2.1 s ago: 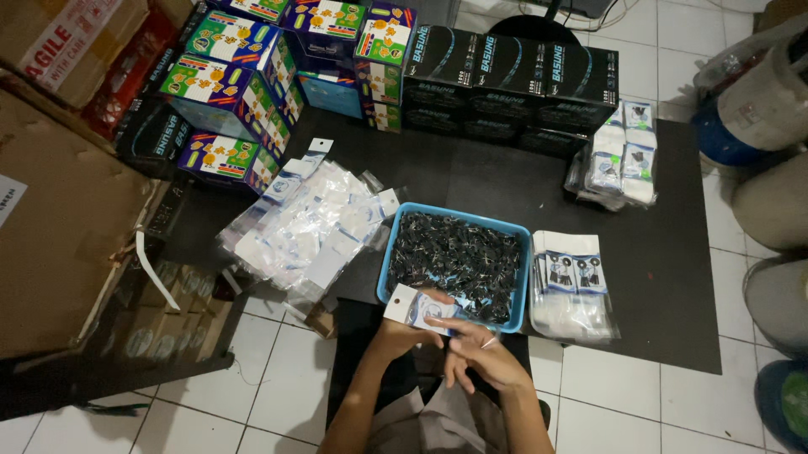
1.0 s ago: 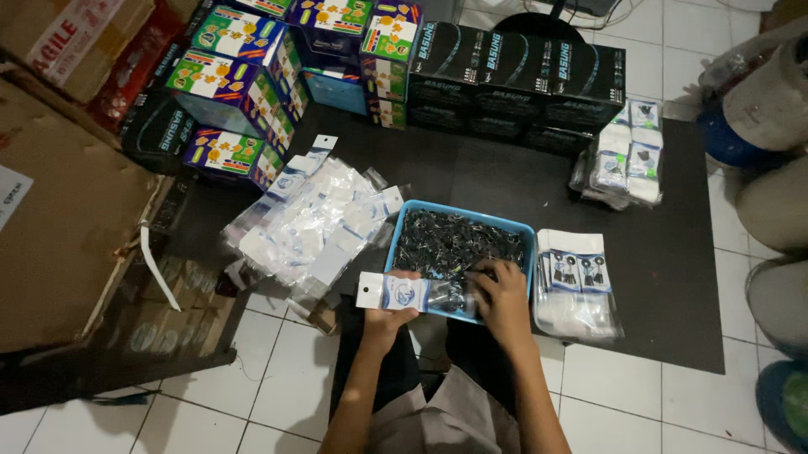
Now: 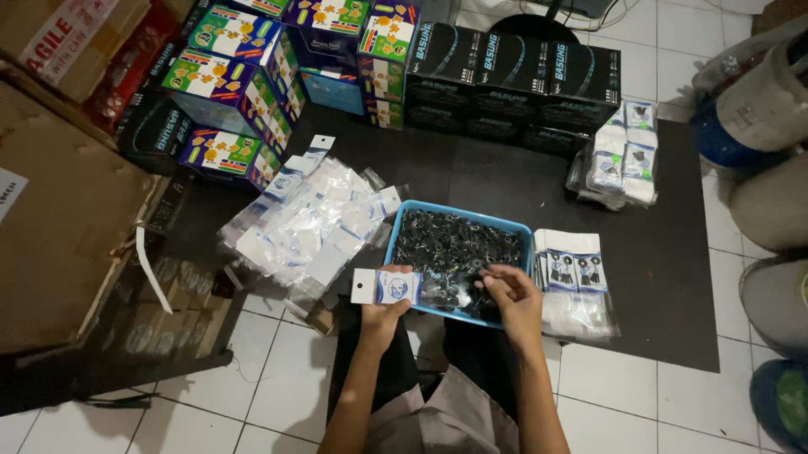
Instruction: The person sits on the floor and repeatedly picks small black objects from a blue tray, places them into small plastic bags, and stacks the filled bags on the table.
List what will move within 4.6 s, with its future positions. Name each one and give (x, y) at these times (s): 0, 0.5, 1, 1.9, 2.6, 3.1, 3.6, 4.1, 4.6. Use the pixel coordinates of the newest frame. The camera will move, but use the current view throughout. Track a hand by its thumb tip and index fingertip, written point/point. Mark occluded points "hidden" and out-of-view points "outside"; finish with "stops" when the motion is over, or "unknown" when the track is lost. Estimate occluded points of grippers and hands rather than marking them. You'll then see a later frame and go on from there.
clear plastic bag with blue-white card: (410, 289) (412, 289) (419, 291) (440, 299) (438, 299) (442, 300) (450, 303) (456, 304) (459, 310)
small black ringed piece: (482, 272) (487, 270) (469, 302) (436, 299) (433, 302) (436, 306) hidden hidden hidden
left hand: (415, 299)/(399, 270) (417, 301)/(401, 272) (428, 310)/(412, 273) (452, 305)/(442, 280) (427, 289)/(433, 279) (432, 287)/(441, 282) (450, 308)/(450, 287) (452, 317)/(439, 283) (458, 322)/(445, 285)
right hand: (483, 279)/(488, 266) (490, 272)/(513, 264) (475, 311)/(481, 300) (457, 313)/(481, 299) (465, 311)/(489, 295) (460, 317)/(487, 299) (477, 313)/(504, 297) (475, 321)/(497, 301) (471, 322)/(469, 293)

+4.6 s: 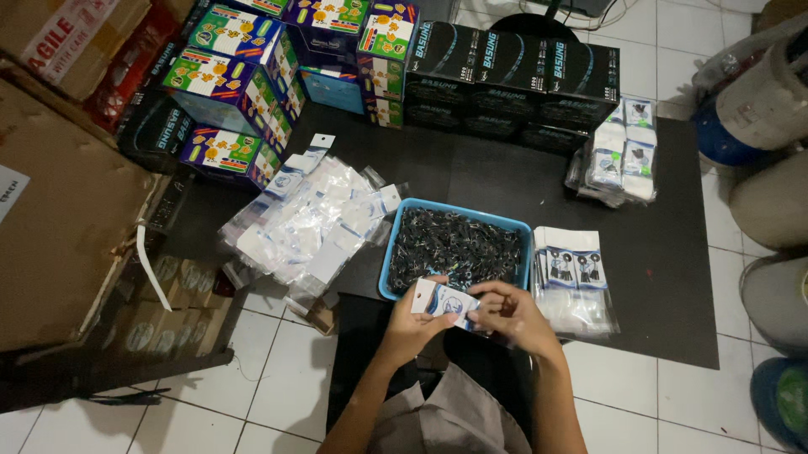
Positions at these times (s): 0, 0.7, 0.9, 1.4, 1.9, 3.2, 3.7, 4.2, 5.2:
clear plastic bag with blue-white card: (460, 308) (459, 307) (459, 307) (459, 308) (445, 313) (426, 284) (419, 280) (429, 285) (448, 294)
small black ringed piece: hidden (446, 313) (445, 312) (441, 314) (436, 315) (416, 286) (410, 282) (420, 289) (439, 297)
small black ringed piece: hidden hidden hidden hidden hidden (485, 285) (480, 292) (468, 298) (449, 290)
left hand: (458, 321)/(445, 283) (462, 322)/(450, 301) (467, 319)/(457, 303) (457, 308)/(457, 308) (433, 310)/(436, 303) (408, 280)/(406, 269) (399, 282)/(396, 271) (411, 285)/(407, 270) (436, 294)/(428, 272)
right hand: (471, 320)/(469, 291) (465, 323)/(473, 298) (461, 321)/(469, 298) (462, 322)/(469, 304) (469, 326)/(464, 312) (483, 290)/(485, 280) (486, 293)/(488, 287) (476, 304)/(479, 294) (462, 301)/(487, 296)

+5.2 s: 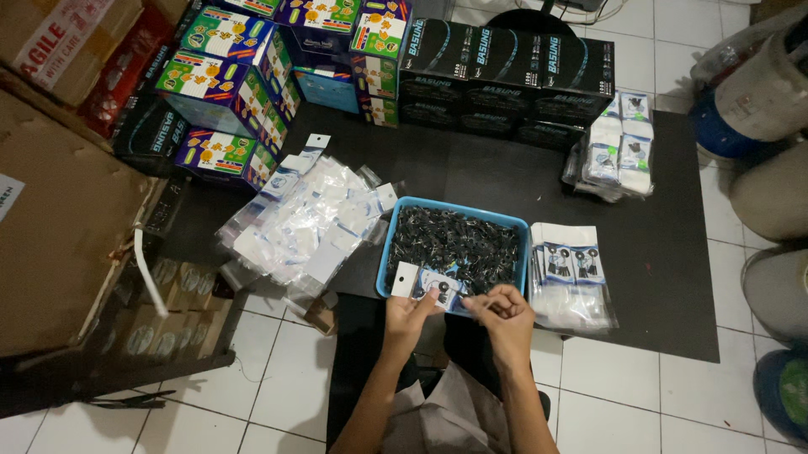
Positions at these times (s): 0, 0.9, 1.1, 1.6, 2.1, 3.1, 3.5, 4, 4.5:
clear plastic bag with blue-white card: (447, 293) (446, 291) (450, 295) (454, 297) (484, 290) (594, 261) (595, 258) (586, 266) (586, 266)
small black ringed piece: (438, 296) (439, 297) (440, 297) (441, 296) (474, 292) (587, 252) (587, 250) (581, 261) (581, 261)
small black ringed piece: (448, 289) (444, 288) (447, 286) (449, 287) (484, 285) (598, 252) (599, 251) (591, 262) (591, 262)
left hand: (435, 293)/(427, 271) (443, 291)/(437, 275) (448, 295)/(442, 279) (454, 301)/(445, 280) (480, 283)/(476, 287) (580, 281)/(569, 234) (582, 281)/(573, 232) (564, 277)/(558, 235) (560, 272)/(551, 230)
right hand: (461, 300)/(486, 294) (461, 300)/(463, 290) (462, 295)/(470, 288) (463, 303)/(470, 292) (515, 331)/(494, 305) (597, 285)/(594, 272) (595, 291)/(595, 259) (577, 295)/(578, 259) (593, 294)/(594, 264)

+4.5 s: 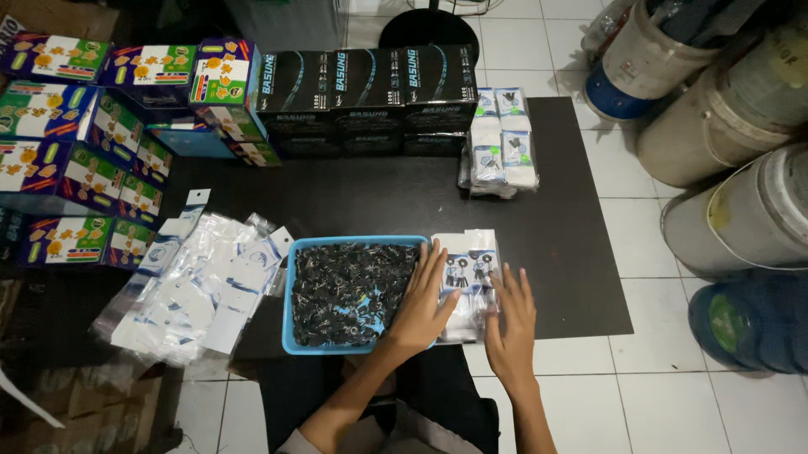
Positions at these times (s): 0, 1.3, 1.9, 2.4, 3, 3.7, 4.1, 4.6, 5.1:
clear plastic bag with blue-white card: hidden (171, 331) (171, 331) (186, 343) (279, 354) (303, 350) (306, 351) (326, 353) (322, 357)
left hand: (460, 290)/(445, 248) (257, 331)/(233, 306) (249, 341)/(235, 322) (228, 341)/(220, 323) (255, 351)/(278, 342) (300, 341)/(310, 333) (310, 342)/(320, 333) (361, 356)/(341, 331) (349, 367)/(333, 338)
right hand: (494, 305)/(490, 275) (302, 346)/(295, 344) (308, 356)/(303, 354) (346, 340)/(340, 337) (337, 356)/(331, 340) (376, 341)/(380, 318) (363, 354)/(362, 308) (377, 363)/(390, 287) (372, 356)/(382, 291)

